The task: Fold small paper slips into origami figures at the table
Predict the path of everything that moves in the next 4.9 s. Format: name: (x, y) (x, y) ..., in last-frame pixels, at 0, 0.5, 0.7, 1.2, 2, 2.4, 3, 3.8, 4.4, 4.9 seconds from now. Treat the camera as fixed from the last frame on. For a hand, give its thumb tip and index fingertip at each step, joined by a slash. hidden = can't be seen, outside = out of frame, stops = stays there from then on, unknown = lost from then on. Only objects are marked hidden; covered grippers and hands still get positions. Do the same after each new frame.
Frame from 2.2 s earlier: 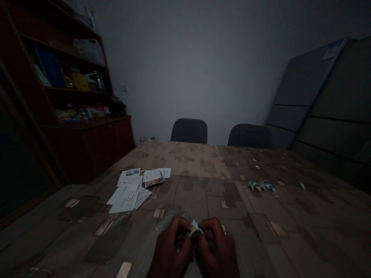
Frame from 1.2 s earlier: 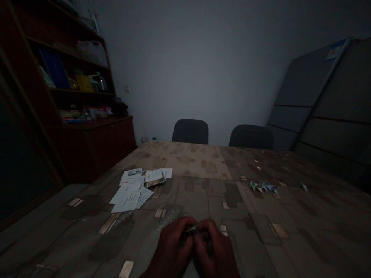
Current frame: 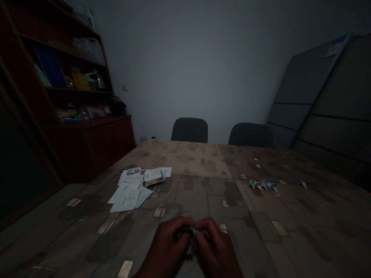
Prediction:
folded printed paper slip: (192, 240) (192, 241) (192, 239) (192, 237) (193, 235) (193, 238) (190, 242) (191, 244) (191, 247) (192, 249)
left hand: (189, 236)/(200, 232) (188, 236)/(200, 228) (186, 240)/(198, 232) (186, 240)/(194, 225) (188, 221)/(196, 227) (191, 230)/(194, 233) (189, 235)/(190, 239) (191, 231)/(191, 235) (191, 233)/(192, 237) (190, 234)/(195, 242)
right hand: (196, 232)/(192, 236) (199, 230)/(196, 235) (196, 236)/(193, 236) (197, 238)/(195, 232) (202, 228)/(196, 229) (203, 229)/(194, 235) (196, 238)/(191, 237) (190, 244)/(194, 242) (195, 237)/(193, 238) (196, 238)/(194, 239)

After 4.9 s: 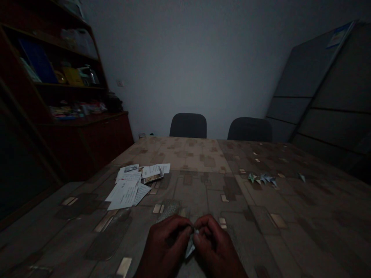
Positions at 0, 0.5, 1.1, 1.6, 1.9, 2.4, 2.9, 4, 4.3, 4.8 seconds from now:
folded printed paper slip: (191, 244) (191, 244) (193, 245) (194, 247) (193, 247) (194, 247) (196, 244) (196, 247) stops
left hand: (188, 230)/(194, 238) (187, 233)/(192, 235) (191, 229)/(196, 235) (194, 234)/(197, 237) (192, 232)/(196, 232) (193, 228)/(196, 228) (194, 224)/(195, 225) (194, 226)/(196, 232) (197, 230)/(196, 232) (198, 230)/(194, 237)
right hand: (194, 234)/(193, 234) (191, 240)/(194, 233) (195, 238)/(196, 235) (194, 239)/(195, 235) (194, 237)/(196, 236) (195, 233)/(197, 237) (197, 228)/(198, 235) (192, 234)/(198, 241) (193, 234)/(199, 241) (193, 235)/(200, 245)

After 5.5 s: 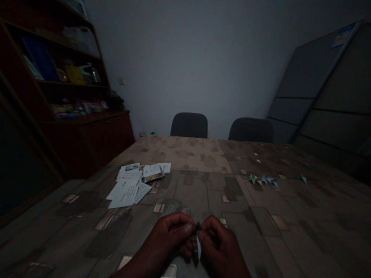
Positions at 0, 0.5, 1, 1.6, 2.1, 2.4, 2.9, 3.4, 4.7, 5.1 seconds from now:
folded printed paper slip: (197, 244) (195, 244) (197, 241) (198, 243) (196, 243) (196, 243) (194, 247) (195, 251) (193, 237) (194, 239)
left hand: (195, 224)/(193, 230) (188, 236)/(190, 239) (196, 224)/(192, 229) (198, 227)/(194, 230) (200, 228)/(193, 236) (202, 234)/(193, 235) (200, 236)/(191, 239) (202, 239)/(192, 242) (193, 228)/(187, 234) (195, 231)/(190, 222)
right hand: (199, 232)/(202, 242) (199, 236)/(199, 245) (201, 231)/(201, 241) (201, 231)/(202, 241) (198, 232)/(201, 244) (199, 233)/(201, 242) (199, 235)/(200, 243) (198, 235)/(199, 240) (194, 234)/(199, 233) (195, 236)/(197, 223)

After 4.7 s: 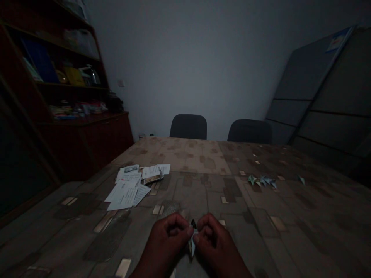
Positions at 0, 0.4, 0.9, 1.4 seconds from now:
left hand: (192, 229)/(187, 236) (194, 233)/(189, 223) (194, 232)/(186, 221) (197, 235)/(191, 242)
right hand: (194, 236)/(199, 234) (195, 237)/(196, 225) (197, 233)/(199, 237) (199, 231)/(200, 236)

